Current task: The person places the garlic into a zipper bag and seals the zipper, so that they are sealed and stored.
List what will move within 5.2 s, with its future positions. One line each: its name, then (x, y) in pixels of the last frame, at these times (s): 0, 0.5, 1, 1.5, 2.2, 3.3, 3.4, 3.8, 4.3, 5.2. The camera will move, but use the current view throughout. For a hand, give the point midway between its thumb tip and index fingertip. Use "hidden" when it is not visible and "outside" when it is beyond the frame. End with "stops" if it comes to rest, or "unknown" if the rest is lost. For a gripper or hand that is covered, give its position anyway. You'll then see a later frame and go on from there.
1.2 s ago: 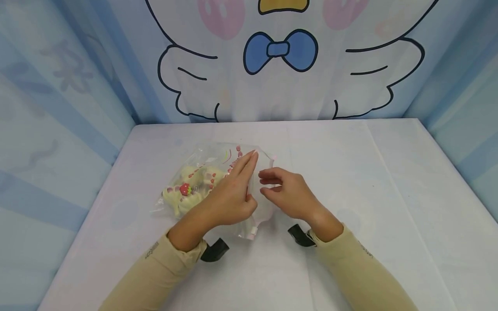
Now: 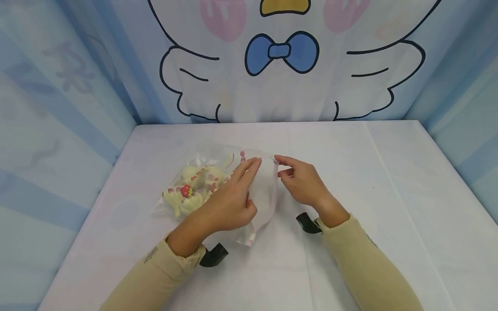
clear zipper bag of garlic: (223, 185) (223, 185) (223, 187) (233, 178) (238, 178) (241, 173) stops
left hand: (256, 180) (258, 221) (250, 239) (240, 231) (241, 236) (240, 219) (239, 217) (239, 213) stops
right hand: (281, 164) (281, 162) (281, 161) (294, 157) (299, 154) (309, 155) (303, 155) (264, 184) (241, 204) (250, 200)

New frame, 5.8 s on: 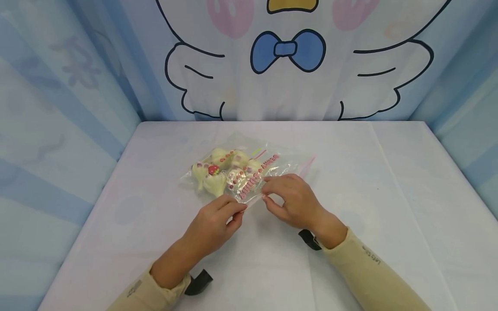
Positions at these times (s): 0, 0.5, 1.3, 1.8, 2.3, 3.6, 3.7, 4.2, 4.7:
left hand: (244, 210) (242, 213) (240, 213) (239, 213) (239, 213) (234, 216) (233, 215) (226, 211) (221, 205)
right hand: (266, 195) (276, 190) (288, 180) (293, 176) (297, 174) (309, 170) (310, 170) (316, 170) (316, 173)

